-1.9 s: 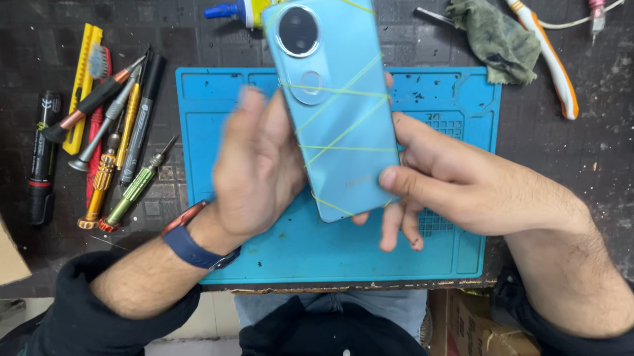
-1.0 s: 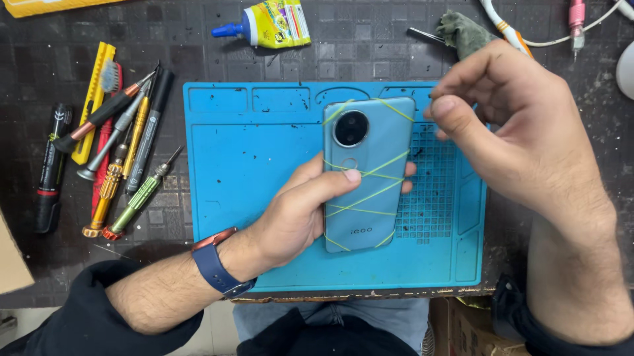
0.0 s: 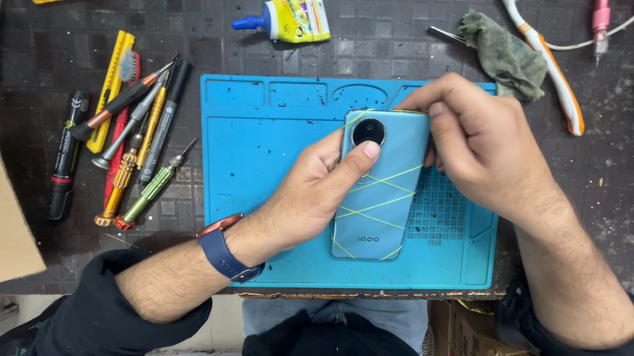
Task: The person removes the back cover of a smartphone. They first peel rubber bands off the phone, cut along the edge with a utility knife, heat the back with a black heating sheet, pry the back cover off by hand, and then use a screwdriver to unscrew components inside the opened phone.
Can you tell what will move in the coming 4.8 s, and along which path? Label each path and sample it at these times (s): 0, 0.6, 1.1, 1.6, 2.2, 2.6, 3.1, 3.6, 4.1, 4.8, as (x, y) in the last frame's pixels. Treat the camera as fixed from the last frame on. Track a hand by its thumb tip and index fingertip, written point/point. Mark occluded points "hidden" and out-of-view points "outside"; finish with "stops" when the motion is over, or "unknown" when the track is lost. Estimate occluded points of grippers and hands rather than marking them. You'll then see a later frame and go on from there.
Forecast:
light blue smartphone: (380, 185) (380, 185) (348, 125) (348, 129) (343, 131) (308, 84) (396, 106) (414, 106) (419, 111) (420, 113)
yellow-green rubber bands: (377, 193) (377, 194) (355, 147) (359, 154) (355, 158) (318, 90) (401, 108) (416, 106) (425, 113) (420, 117)
left hand: (371, 149)/(396, 141) (371, 149)/(393, 142) (307, 100)/(334, 77) (310, 103)/(343, 75) (302, 99)/(343, 70) (233, 70)/(278, 42) (332, 135)/(377, 126) (365, 154)/(380, 126) (368, 172)/(407, 142) (344, 195)/(382, 176)
right hand: (434, 109)/(410, 110) (436, 104)/(413, 120) (432, 127)/(400, 159) (362, 237)/(356, 211) (357, 244)/(344, 200) (368, 165)/(366, 172) (533, 86)/(442, 129) (528, 55)/(466, 124) (539, 43)/(477, 105) (539, 46)/(482, 117)

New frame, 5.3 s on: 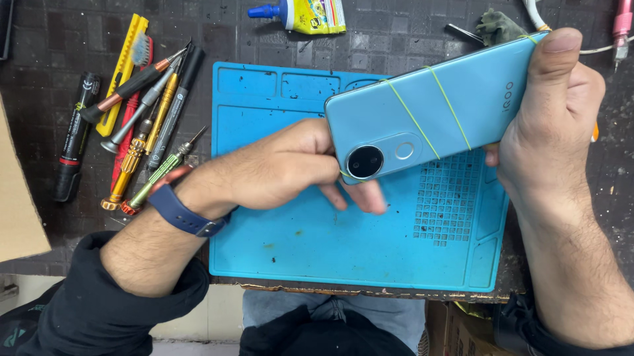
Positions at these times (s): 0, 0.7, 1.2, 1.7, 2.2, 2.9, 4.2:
light blue smartphone: (436, 109) (445, 113) (415, 135) (416, 119) (404, 125) (391, 115) (382, 95)
yellow-green rubber bands: (438, 112) (448, 115) (481, 63) (508, 48) (500, 124) (500, 82) (509, 40)
left hand: (343, 169)/(387, 176) (360, 196)/(360, 209) (341, 205)/(369, 185) (358, 151)/(390, 118) (346, 165)/(383, 129) (335, 151)/(372, 119) (316, 139)/(366, 96)
right hand: (564, 45)/(492, 119) (579, 46)/(502, 116) (535, 65)/(481, 128) (546, 47)/(482, 109) (543, 37)/(502, 93) (509, 78)/(531, 72) (515, 64)/(515, 61)

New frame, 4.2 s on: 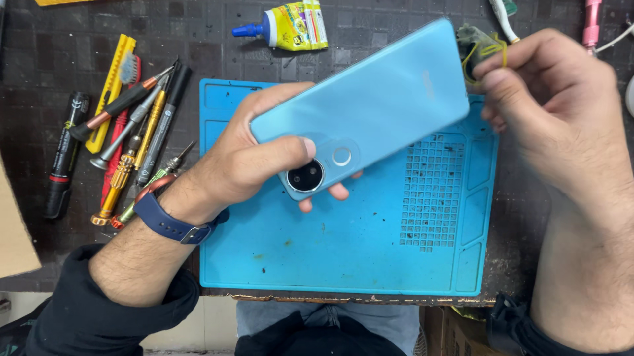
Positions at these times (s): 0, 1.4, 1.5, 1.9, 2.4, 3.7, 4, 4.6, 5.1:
light blue smartphone: (364, 109) (370, 204) (369, 204) (370, 204) (363, 186) (352, 173) (358, 174) (385, 190) (370, 183)
yellow-green rubber bands: (483, 54) (453, 163) (457, 168) hidden hidden hidden hidden hidden hidden
left hand: (301, 152)/(350, 109) (330, 213)/(339, 214) (329, 214)/(338, 215) (329, 210)/(340, 212) (319, 181)/(339, 184) (289, 119)/(402, 157) (310, 118)/(405, 153) (356, 146)/(395, 176) (361, 160)/(345, 149)
right hand: (491, 76)/(491, 74) (467, 165)/(459, 158) (470, 171)/(467, 163) (476, 19)/(485, 14) (397, 214)/(384, 165) (480, 89)/(491, 65) (474, 98)/(485, 82) (453, 144)/(424, 124) (418, 147)/(419, 130)

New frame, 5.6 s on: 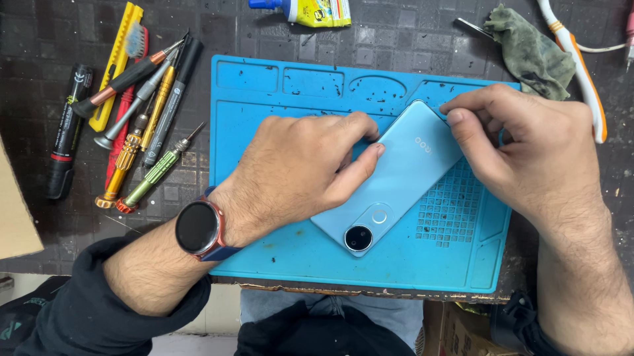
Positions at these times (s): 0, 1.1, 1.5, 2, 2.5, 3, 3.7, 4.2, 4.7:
light blue smartphone: (390, 178) (387, 180) (387, 180) (387, 180) (392, 177) (376, 166) (362, 178) stops
yellow utility knife: (116, 67) (129, 25) (234, 71) (421, 152) (575, 112) (566, 63) (586, 50) (558, 54) (572, 61)
left hand: (379, 154)/(364, 142) (134, 32)/(113, 32) outside/(92, 22) (414, 204)/(384, 202) (417, 219)/(384, 112) (384, 202)/(367, 119) (363, 151)/(393, 128) (369, 134)/(373, 121) (371, 136)/(377, 120)
right hand: (454, 113)/(455, 107) (470, 103)/(475, 98) (472, 101)/(480, 93) (405, 172)/(430, 146) (511, 98)/(517, 102) (556, 60)/(545, 60) (600, 56)/(545, 67) (574, 51)/(519, 55) (562, 65)/(543, 66)

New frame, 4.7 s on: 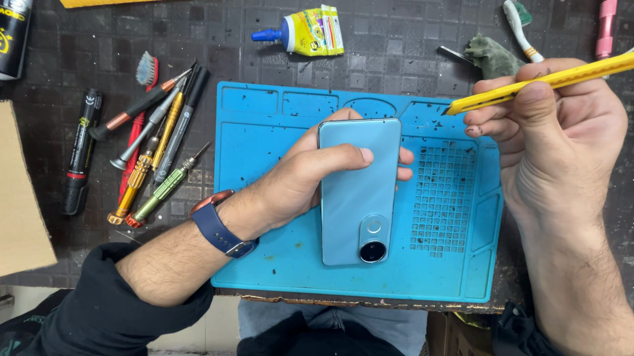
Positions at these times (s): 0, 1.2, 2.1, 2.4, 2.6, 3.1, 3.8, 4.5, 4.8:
light blue smartphone: (358, 191) (360, 191) (358, 199) (356, 202) (355, 203) (355, 204) (345, 207) stops
yellow utility knife: (543, 84) (511, 104) (508, 131) (508, 120) (508, 114) (489, 107) (467, 114) (467, 148) (466, 122)
left hand: (364, 153)/(370, 138) (364, 151)/(372, 136) (374, 184)/(373, 153) (374, 189)/(371, 155) (376, 192)/(371, 157) (375, 195)/(370, 160) (390, 195)/(362, 130) (377, 181)/(369, 134) (378, 183)/(365, 138)
right hand: (536, 87)/(521, 87) (489, 101)/(510, 102) (475, 125)/(516, 117) (479, 119)/(513, 114) (482, 109)/(508, 111) (478, 103)/(487, 100) (448, 107)/(462, 105) (437, 138)/(463, 132) (445, 114)/(455, 119)

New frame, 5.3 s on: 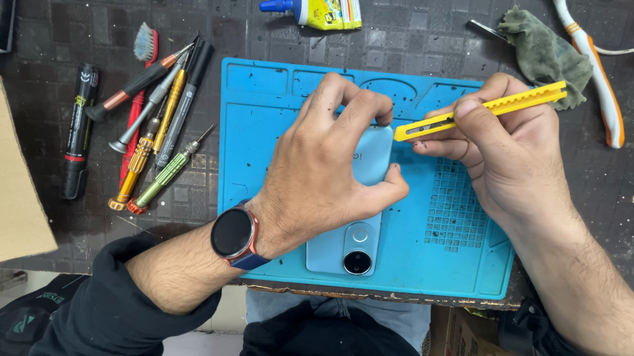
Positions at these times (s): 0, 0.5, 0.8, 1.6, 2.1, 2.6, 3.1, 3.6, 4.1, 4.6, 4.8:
light blue smartphone: (350, 200) (351, 203) (350, 203) (340, 214) (339, 219) (336, 222) (312, 217) (309, 215) (313, 217) (317, 217) (319, 217)
yellow utility knife: (480, 112) (504, 146) (505, 160) (505, 216) (491, 253) (484, 270) (555, 98) outside (593, 77) (600, 75) (599, 75)
left hand: (392, 169)/(384, 117) (388, 172)/(384, 124) (390, 171)/(392, 128) (387, 151)/(375, 141) (384, 174)/(366, 148) (377, 177)/(359, 149) (329, 166)/(331, 147) (318, 161)/(332, 140) (322, 167)/(339, 145) (328, 169)/(339, 148) (332, 169)/(348, 143)
right hand: (467, 99)/(470, 111) (473, 133)/(496, 132) (464, 148)/(500, 137) (451, 196)/(485, 171) (433, 243)/(448, 212) (444, 273)/(460, 234) (521, 90)/(545, 80) (619, 67)/outside outside (611, 7)/outside (606, 6)/outside

